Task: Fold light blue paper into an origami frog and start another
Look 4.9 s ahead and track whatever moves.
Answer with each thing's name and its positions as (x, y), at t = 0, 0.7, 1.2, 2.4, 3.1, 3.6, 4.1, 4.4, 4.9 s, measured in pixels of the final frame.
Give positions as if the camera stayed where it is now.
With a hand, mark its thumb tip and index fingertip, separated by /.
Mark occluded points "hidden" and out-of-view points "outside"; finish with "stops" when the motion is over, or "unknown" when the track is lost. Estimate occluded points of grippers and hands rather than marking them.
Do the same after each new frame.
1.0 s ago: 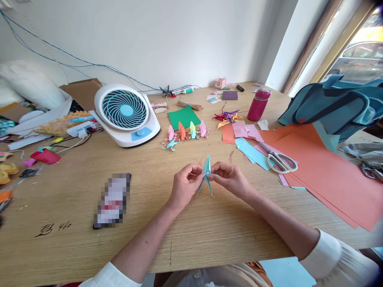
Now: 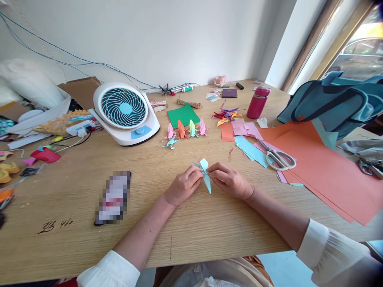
light blue partly folded origami frog: (205, 172) (206, 179) (206, 178) (206, 177) (206, 178) (206, 180) (207, 185) stops
left hand: (200, 178)/(204, 179) (202, 189)/(204, 191) (202, 191)/(209, 189) (201, 195)/(210, 187) (210, 205)/(207, 192) (210, 201)/(207, 198) (211, 203)/(208, 203) (211, 207)/(208, 205) (210, 208)/(209, 203)
right hand: (214, 177)/(209, 179) (213, 186)/(212, 188) (217, 189)/(211, 189) (218, 194)/(212, 193) (216, 200)/(213, 201) (221, 192)/(212, 194) (221, 183)/(213, 184) (222, 179)/(211, 178) unknown

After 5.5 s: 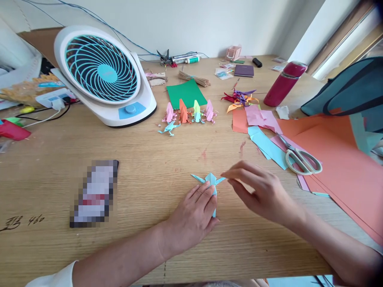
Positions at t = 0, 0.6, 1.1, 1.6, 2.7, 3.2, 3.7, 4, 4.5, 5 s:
left hand: (218, 218)/(218, 200) (221, 219)/(214, 199) (215, 202)/(215, 194) (206, 194)/(211, 191) (208, 185)/(210, 186) (208, 184)/(208, 188) (204, 185)/(206, 188) (203, 188)/(206, 190) (196, 192)/(205, 190) (195, 190)/(206, 186)
right hand: (235, 186)/(224, 185) (226, 186)/(217, 187) (218, 199)/(213, 197) (218, 200)/(214, 201) (221, 197)/(216, 203) (217, 193)/(214, 190) (221, 193)/(211, 194) (223, 195)/(209, 193) (223, 201)/(208, 195) (223, 200)/(208, 195)

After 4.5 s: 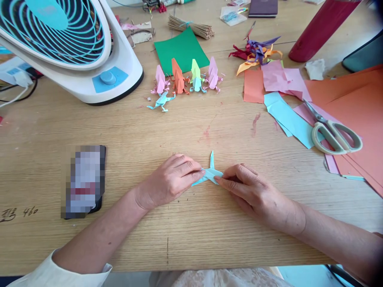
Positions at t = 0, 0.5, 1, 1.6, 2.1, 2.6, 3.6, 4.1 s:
light blue partly folded origami frog: (211, 175) (213, 174) (211, 174) (210, 173) (211, 174) (214, 173) (214, 174) (217, 179)
left hand: (198, 180)/(207, 176) (195, 178)/(209, 173) (194, 173)/(207, 167) (203, 162)/(200, 169) (203, 173)/(208, 171) (207, 175)/(213, 176) (214, 176)/(212, 177) (213, 180)/(212, 182)
right hand: (230, 189)/(212, 183) (229, 189)/(211, 184) (230, 189)/(212, 184) (230, 188)/(212, 182) (230, 189)/(212, 181) (231, 187)/(212, 181) (222, 179)/(219, 181) (223, 182)/(220, 184)

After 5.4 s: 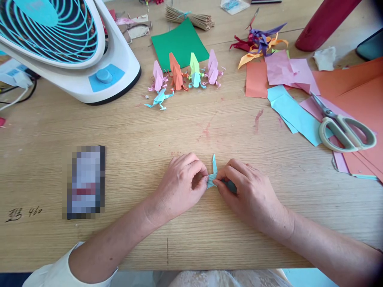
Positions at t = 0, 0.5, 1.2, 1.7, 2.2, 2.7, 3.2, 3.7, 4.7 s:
left hand: (204, 176)/(204, 181) (202, 175)/(202, 180) (204, 175)/(206, 179) (200, 191)/(214, 187) (201, 192)/(215, 183) stops
right hand: (219, 181)/(220, 183) (219, 180)/(220, 184) (221, 180)/(220, 184) (221, 180)/(221, 184) (231, 183)/(230, 189) (232, 183)/(229, 191) (235, 194)/(223, 191) (240, 196)/(227, 194) (235, 196)/(227, 196)

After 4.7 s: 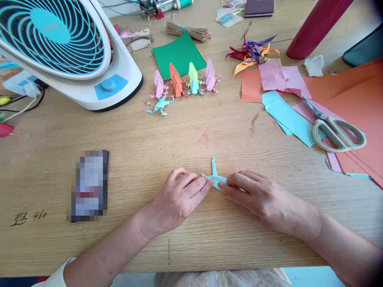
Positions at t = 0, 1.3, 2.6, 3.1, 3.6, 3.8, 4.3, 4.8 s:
light blue partly folded origami frog: (216, 180) (216, 181) (218, 181) (225, 185) (220, 193) (218, 188) (217, 179) (218, 177)
left hand: (203, 192)/(215, 182) (210, 174)/(209, 178) (215, 183)/(213, 180) (220, 194)/(224, 180) (228, 213)/(221, 187) (220, 209)/(216, 188) (209, 197)/(215, 188) (208, 202)/(218, 189)
right hand: (233, 195)/(226, 196) (232, 185)/(228, 191) (234, 197)/(234, 199) (232, 192)/(234, 200) (234, 195)/(230, 198) (239, 183)/(229, 185) (232, 182)/(225, 186) (229, 176)/(222, 177)

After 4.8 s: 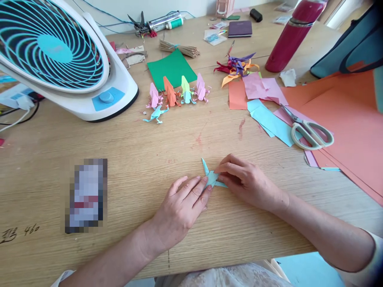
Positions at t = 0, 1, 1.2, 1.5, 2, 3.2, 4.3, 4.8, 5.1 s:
left hand: (203, 203)/(212, 189) (207, 189)/(212, 185) (208, 190)/(213, 186) (207, 192)/(214, 184) (208, 196)/(214, 186) (207, 199)/(216, 184) (206, 199)/(213, 188) (206, 196)/(216, 184) (205, 193)/(216, 183)
right hand: (222, 177)/(216, 178) (219, 176)/(219, 180) (220, 179)/(219, 181) (221, 180)/(220, 183) (220, 177)/(221, 180) (227, 179)/(215, 180) (226, 186)/(220, 188) (231, 182)/(223, 179) (225, 178)/(218, 179)

